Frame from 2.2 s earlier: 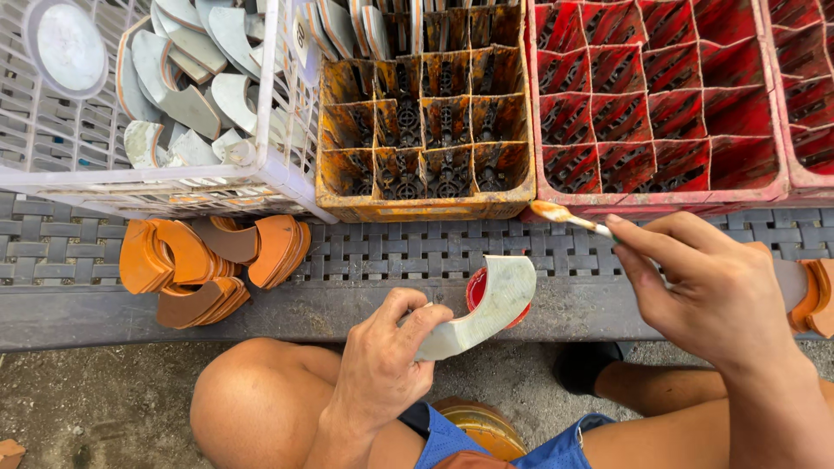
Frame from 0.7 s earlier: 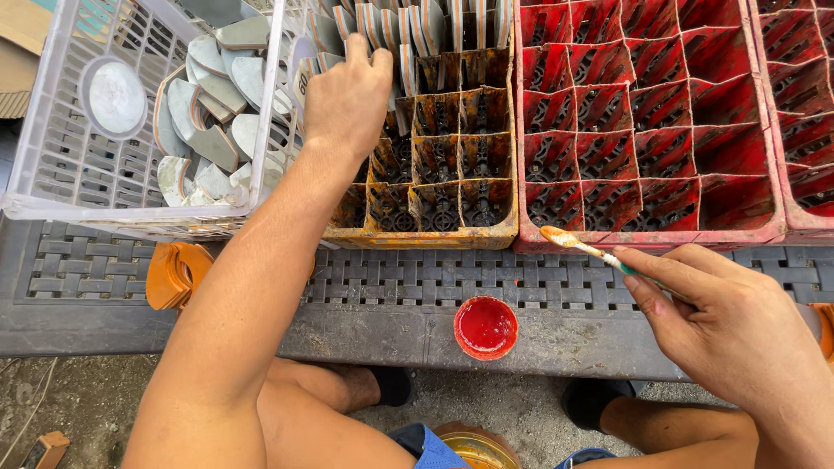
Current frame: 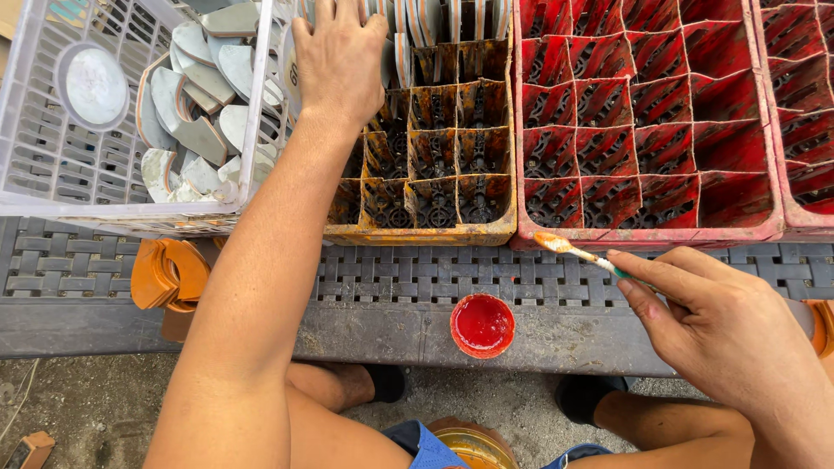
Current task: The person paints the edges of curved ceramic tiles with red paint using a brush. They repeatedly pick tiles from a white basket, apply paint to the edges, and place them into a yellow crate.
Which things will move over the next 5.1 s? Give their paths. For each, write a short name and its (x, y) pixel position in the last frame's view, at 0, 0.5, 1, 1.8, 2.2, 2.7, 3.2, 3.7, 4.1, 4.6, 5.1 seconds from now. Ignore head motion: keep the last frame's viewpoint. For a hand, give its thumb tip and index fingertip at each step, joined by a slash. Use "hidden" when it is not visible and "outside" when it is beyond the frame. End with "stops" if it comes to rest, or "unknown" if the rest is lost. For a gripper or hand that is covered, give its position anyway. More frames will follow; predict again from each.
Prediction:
green and white toothbrush: (602, 263) (599, 272) (593, 279) (572, 296) (556, 297) (528, 315) (513, 337) (507, 353) (506, 374) (506, 400) (522, 297)
curved grey tile: (167, 98) (167, 98) (167, 98) (167, 98) (174, 67) (123, 58) (333, 283) (330, 290) (333, 291) (334, 293) (398, 315)
right hand: (629, 291)/(620, 255) (615, 296)/(613, 264) (613, 301)/(607, 272) (593, 314)/(587, 283) (580, 320)/(571, 289) (555, 337)/(547, 313) (536, 366)/(525, 340) (525, 380)/(527, 354) (523, 393)/(514, 369) (541, 405)/(525, 404) (532, 325)/(532, 301)

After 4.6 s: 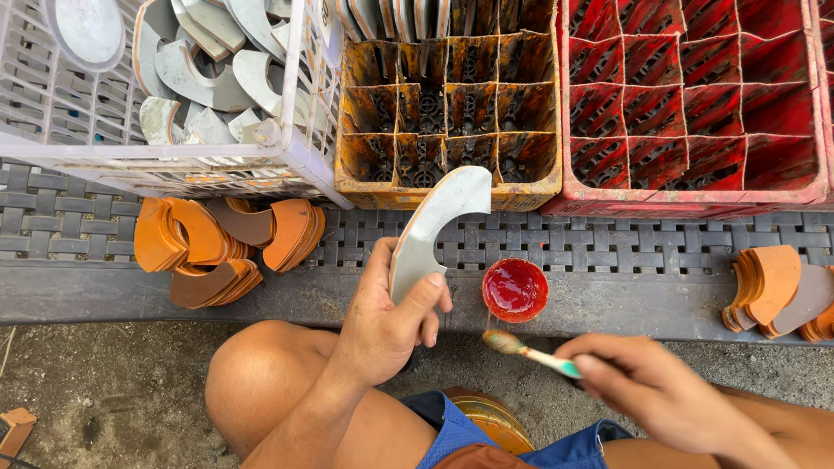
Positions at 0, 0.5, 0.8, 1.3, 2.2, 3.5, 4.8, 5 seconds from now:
green and white toothbrush: (547, 360) (579, 252) (534, 273) (567, 231) (521, 253) (555, 269) (614, 253) (608, 267)
curved grey tile: (425, 227) (487, 256) (491, 248) (489, 239) (484, 237) (489, 252) (509, 275) (519, 281)
left hand: (435, 276)/(432, 257) (478, 296)/(484, 288) (479, 301)/(484, 289) (476, 299)/(477, 289) (474, 299)/(474, 289) (479, 300)/(486, 286) (461, 314)/(472, 273) (464, 316)/(479, 280)
right hand: (587, 363)/(566, 364) (589, 281)/(590, 256) (559, 290)/(554, 267) (561, 267)/(568, 243) (539, 275)/(547, 248) (581, 297)/(565, 269) (629, 279)/(626, 259) (632, 290)/(630, 273)

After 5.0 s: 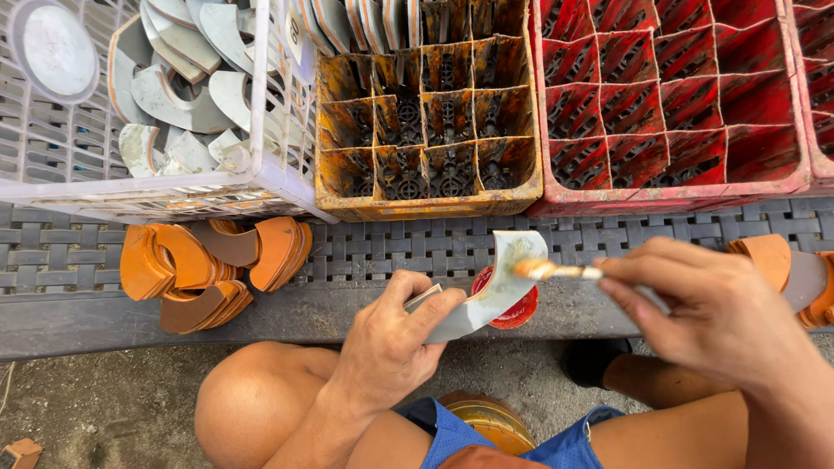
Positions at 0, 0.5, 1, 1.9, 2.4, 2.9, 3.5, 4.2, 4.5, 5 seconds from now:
green and white toothbrush: (589, 272) (596, 306) (595, 266) (536, 323) (531, 310) (572, 268) (679, 189) (705, 192) (690, 202) (653, 217)
curved grey tile: (493, 297) (503, 328) (494, 306) (476, 284) (476, 278) (482, 294) (339, 142) outside outside (461, 21)
left hand: (450, 329)/(460, 294) (437, 346)/(467, 313) (439, 335)/(456, 298) (431, 322)/(435, 282) (426, 321)/(432, 281) (424, 332)/(436, 293) (352, 195)/(340, 198) outside/(453, 21) outside/(454, 19) outside
right hand: (614, 294)/(610, 277) (619, 301)/(614, 283) (609, 284)/(608, 262) (560, 336)/(551, 316) (548, 332)/(538, 311) (597, 273)/(591, 249) (688, 207)/(700, 182) (715, 212)/(726, 183) (699, 224)/(711, 203) (667, 239)/(676, 213)

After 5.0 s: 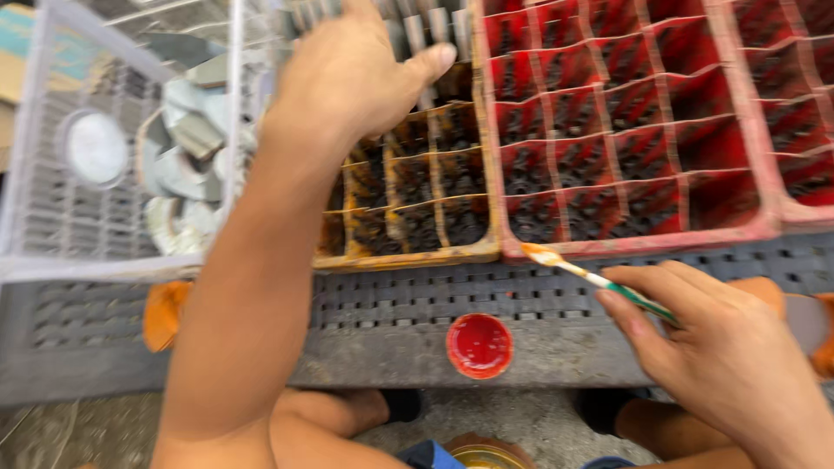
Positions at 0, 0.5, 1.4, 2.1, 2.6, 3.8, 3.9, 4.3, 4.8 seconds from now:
green and white toothbrush: (597, 280) (564, 296) (524, 347) (497, 357) (501, 398) (485, 315) (484, 313) (483, 308) (447, 342)
curved grey tile: (232, 178) (232, 178) (324, 363) (384, 334) (379, 338) (408, 342) (407, 342) (397, 334) (386, 334)
left hand: (431, 59)/(358, 37) (215, 207)/(224, 168) (268, 390)/(303, 358) (408, 377)/(366, 367) (386, 377)/(361, 357) (418, 392)/(420, 375) (419, 391)/(420, 374) (411, 384)/(411, 371) (406, 382)/(406, 369)
right hand: (610, 303)/(621, 277) (570, 312)/(579, 291) (541, 367)/(543, 342) (512, 382)/(510, 356) (514, 414)/(506, 386) (497, 348)/(490, 324) (493, 347)/(490, 324) (482, 342)/(484, 317) (463, 356)/(469, 333)

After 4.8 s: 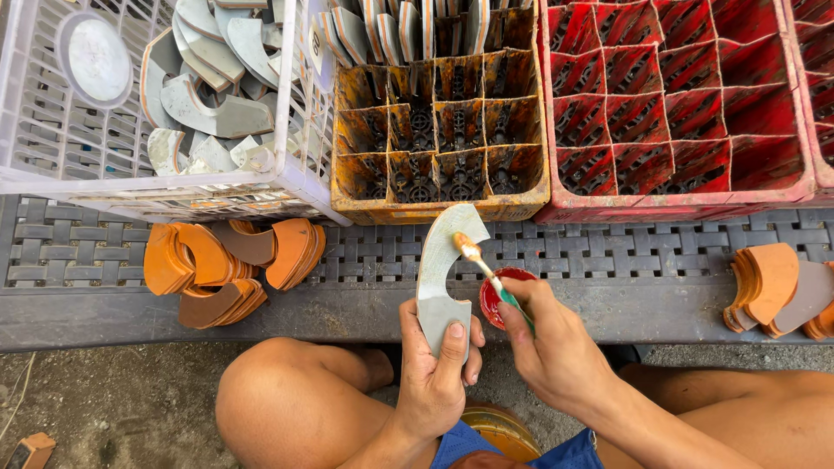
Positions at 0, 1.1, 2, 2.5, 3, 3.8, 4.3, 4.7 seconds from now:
green and white toothbrush: (496, 284) (538, 301) (537, 251) (571, 278) (591, 282) (601, 271) (588, 289) (562, 292)
curved grey tile: (434, 274) (459, 287) (448, 277) (487, 310) (484, 309) (515, 341) (508, 336) (489, 313)
left hand: (455, 322)/(451, 311) (470, 333)/(468, 315) (461, 329)/(457, 303) (455, 343)/(456, 304) (451, 344)/(455, 306) (457, 361)/(479, 332) (453, 359)/(472, 325) (445, 346)/(455, 309)
right hand: (514, 298)/(519, 275) (584, 316)/(547, 292) (548, 282)/(548, 256) (599, 302)/(592, 278) (609, 304)/(604, 283) (625, 299)/(625, 279) (603, 309)/(605, 287) (578, 323)/(574, 302)

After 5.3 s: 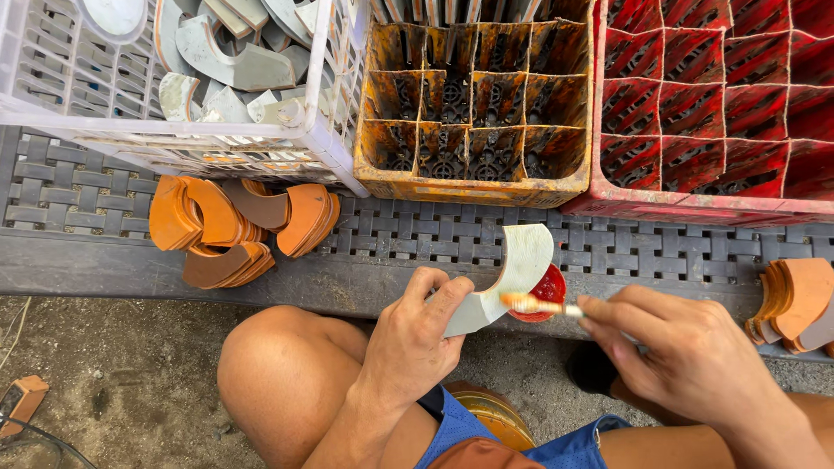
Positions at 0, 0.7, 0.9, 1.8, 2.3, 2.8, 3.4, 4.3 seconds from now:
green and white toothbrush: (572, 310) (552, 311) (562, 335) (595, 272) (624, 274) (556, 312) (561, 310) (759, 236)
curved grey tile: (506, 289) (509, 290) (509, 292) (506, 290) (518, 309) (505, 291) (502, 290) (432, 217)
left hand: (457, 321)/(467, 284) (456, 327)/(471, 284) (456, 326)/(470, 284) (455, 322)/(467, 288) (456, 334)/(476, 303) (455, 324)/(466, 289) (450, 326)/(461, 286) (427, 258)/(411, 240)
right hand: (589, 337)/(579, 313) (587, 340)/(573, 314) (582, 348)/(563, 326) (617, 297)/(615, 276) (634, 284)/(630, 260) (578, 336)/(571, 310) (576, 337)/(566, 312) (762, 244)/(780, 221)

